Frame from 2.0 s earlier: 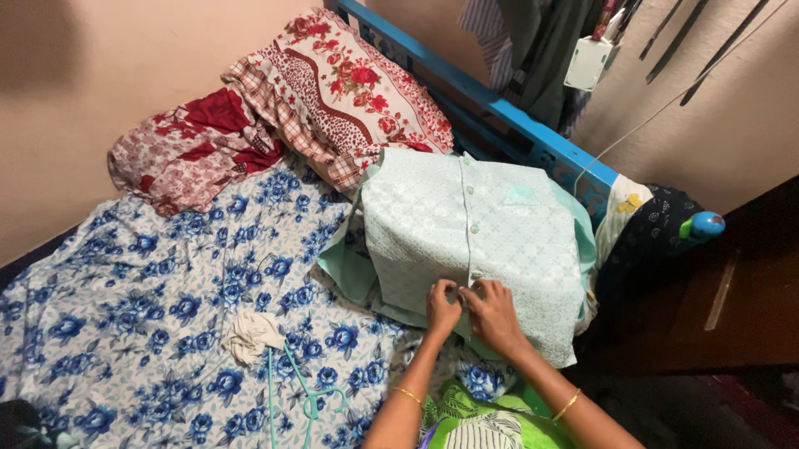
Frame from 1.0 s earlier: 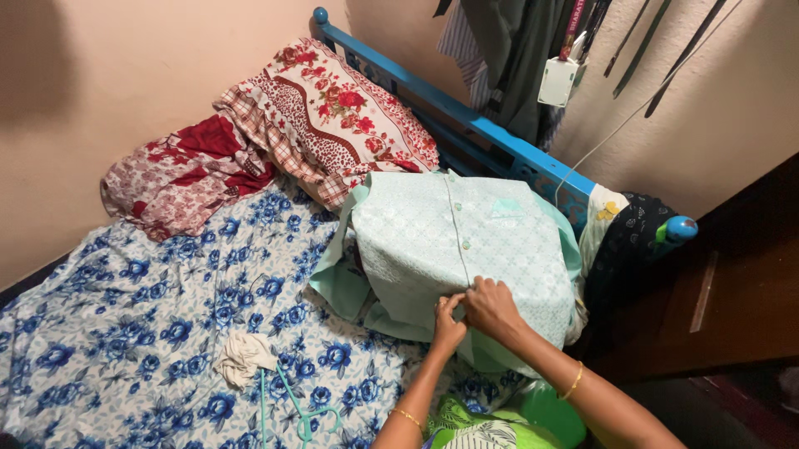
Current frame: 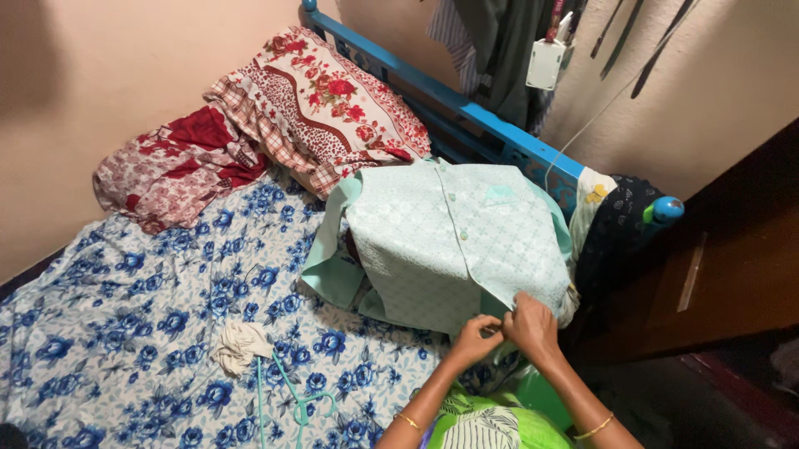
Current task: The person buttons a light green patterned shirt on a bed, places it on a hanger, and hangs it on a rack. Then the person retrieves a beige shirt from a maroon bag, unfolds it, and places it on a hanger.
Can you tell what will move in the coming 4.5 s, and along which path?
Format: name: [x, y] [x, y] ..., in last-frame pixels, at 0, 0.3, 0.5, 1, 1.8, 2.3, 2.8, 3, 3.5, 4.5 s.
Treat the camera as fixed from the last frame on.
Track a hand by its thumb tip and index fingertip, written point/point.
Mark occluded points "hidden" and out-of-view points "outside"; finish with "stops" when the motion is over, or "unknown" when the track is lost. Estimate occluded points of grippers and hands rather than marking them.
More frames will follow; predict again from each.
left hand: [503, 332]/[500, 327] [477, 307]/[461, 292] [485, 304]/[467, 292] [474, 314]/[470, 313] [483, 321]/[478, 315] [483, 315]/[478, 310] [480, 312]/[475, 306] [482, 310]/[480, 304] [480, 309]/[479, 303] [480, 300]/[473, 294]
right hand: [510, 312]/[517, 301] [511, 310]/[517, 309] [509, 310]/[508, 303] [518, 326]/[521, 319] [488, 318]/[493, 314] [490, 313]/[491, 310] [487, 312]/[494, 314] [494, 306]/[490, 312] [491, 310]/[496, 306] [489, 305]/[493, 302]

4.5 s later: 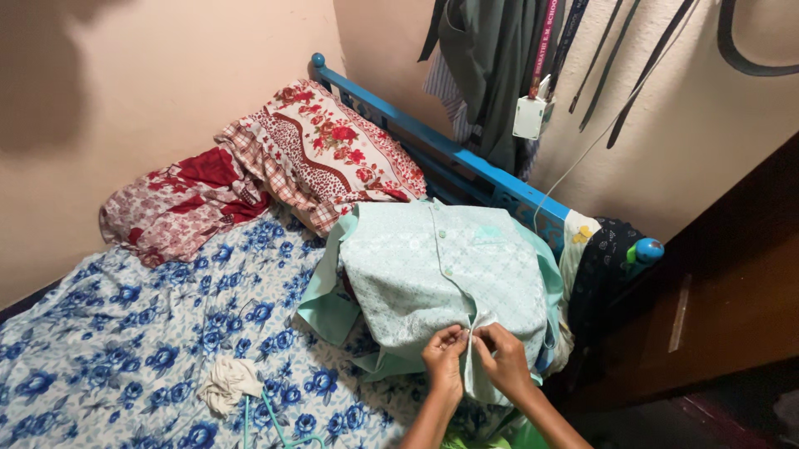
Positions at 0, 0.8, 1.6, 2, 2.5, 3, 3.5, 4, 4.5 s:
right hand: [473, 338]/[478, 335] [477, 334]/[477, 337] [480, 334]/[476, 330] [479, 334]/[480, 329] [475, 335]/[477, 326] [461, 351]/[460, 342] [464, 346]/[466, 341] [461, 351]/[469, 341] [457, 356]/[475, 333]

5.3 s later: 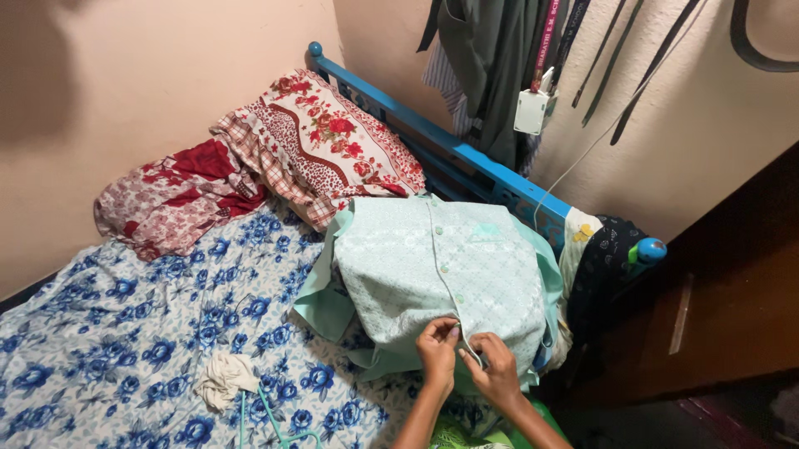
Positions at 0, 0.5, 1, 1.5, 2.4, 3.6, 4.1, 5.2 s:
light green patterned shirt with teal hanger: [443, 281] [447, 276] [444, 276] [442, 277] [440, 282] [436, 292] [430, 290] [434, 318]
left hand: [457, 330]/[455, 324] [467, 329]/[464, 327] [463, 327]/[464, 323] [464, 324]/[463, 317] [458, 334]/[456, 329] [444, 347]/[432, 338] [374, 331]/[354, 335] [335, 331]/[345, 332]
right hand: [464, 353]/[474, 349] [478, 327]/[474, 329] [472, 330]/[476, 326] [476, 326]/[471, 320] [463, 341]/[463, 335] [513, 328]/[527, 323] [519, 330]/[519, 333] [522, 373]/[521, 369]

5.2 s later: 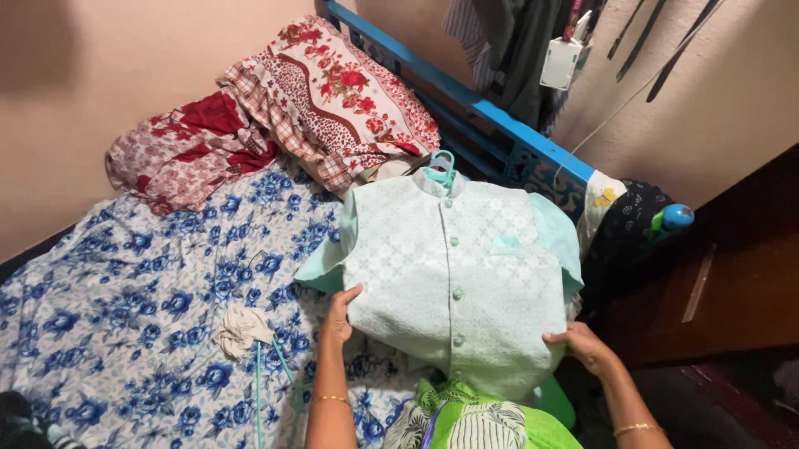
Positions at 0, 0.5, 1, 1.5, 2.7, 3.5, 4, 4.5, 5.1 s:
light green patterned shirt with teal hanger: [456, 277] [453, 286] [445, 285] [439, 287] [446, 287] [447, 288] [448, 278] [464, 300] [454, 318]
left hand: [359, 286]/[368, 287] [380, 332]/[365, 320] [354, 311]/[340, 296] [362, 292]/[337, 286] [404, 279]/[392, 268] [397, 277]/[390, 276] [398, 235]/[382, 221] [457, 211]/[447, 201] [447, 197]/[449, 197]
right hand: [541, 333]/[539, 329] [544, 298]/[545, 296] [540, 297]/[543, 293] [542, 288]/[546, 295] [515, 236]/[530, 228] [478, 216]/[490, 210] [490, 204]/[489, 202] [518, 238]/[517, 228] [501, 244]/[506, 193]

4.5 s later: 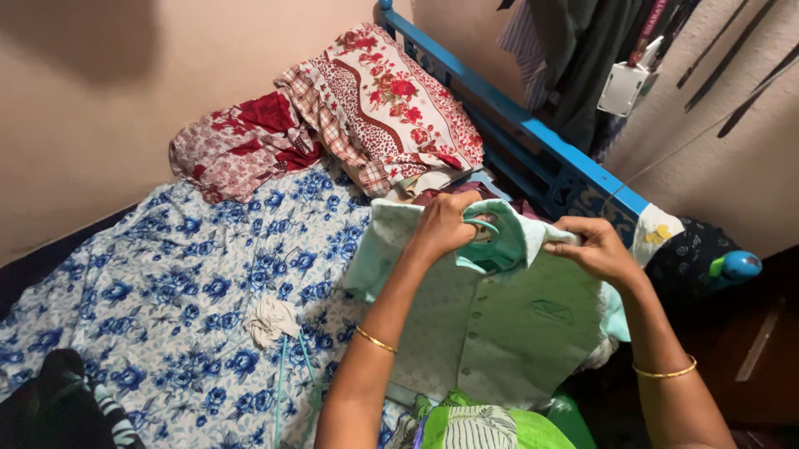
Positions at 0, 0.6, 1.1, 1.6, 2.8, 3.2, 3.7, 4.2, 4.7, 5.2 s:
light green patterned shirt with teal hanger: [487, 303] [477, 316] [488, 322] [494, 326] [461, 314] [373, 361] outside outside outside outside
left hand: [488, 216]/[479, 206] [481, 200]/[482, 201] [505, 238]/[492, 204] [505, 222]/[495, 233] [396, 239]/[380, 246] [265, 331]/[240, 332] outside outside outside outside
right hand: [546, 249]/[546, 239] [529, 249]/[537, 200] [531, 208]/[526, 206] [549, 211]/[544, 209] [561, 177]/[549, 165] [463, 204]/[448, 187] [333, 261]/[324, 266] [273, 332]/[244, 312] [227, 375]/[204, 335] [222, 323]/[219, 314]

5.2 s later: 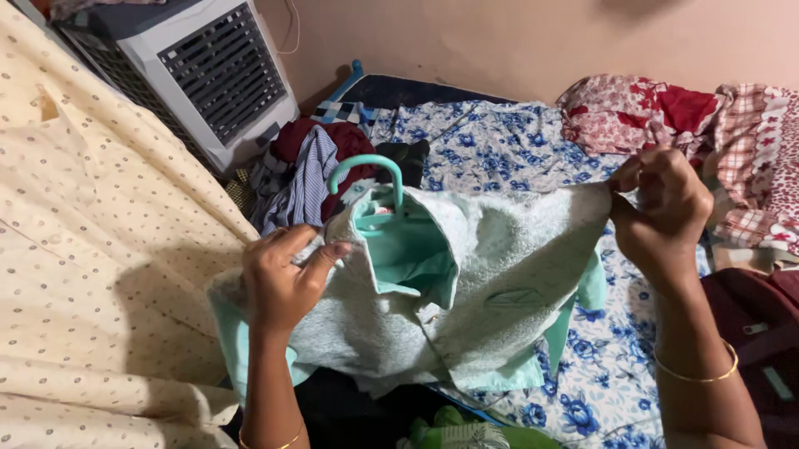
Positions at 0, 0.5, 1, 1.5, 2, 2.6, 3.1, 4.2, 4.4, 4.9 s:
light green patterned shirt with teal hanger: [422, 299] [397, 303] [381, 268] [318, 279] [315, 284] [313, 284] [337, 276] [400, 282] [392, 273] [418, 224]
left hand: [349, 244]/[315, 256] [317, 218]/[282, 224] [281, 195]/[242, 216] [239, 195]/[211, 209] [184, 219]/[163, 237] [182, 214]/[170, 234] [208, 209]/[187, 230] [270, 273]/[229, 241] [246, 339]/[225, 314] [163, 411]/[149, 421]
right hand: [607, 185]/[630, 173] [547, 231]/[536, 208] [566, 188]/[561, 175] [506, 244]/[495, 211] [479, 211]/[481, 208] [559, 114]/[563, 129] [586, 107]/[590, 112] [394, 150]/[418, 152] [378, 154]/[400, 155] [394, 143]/[415, 147]

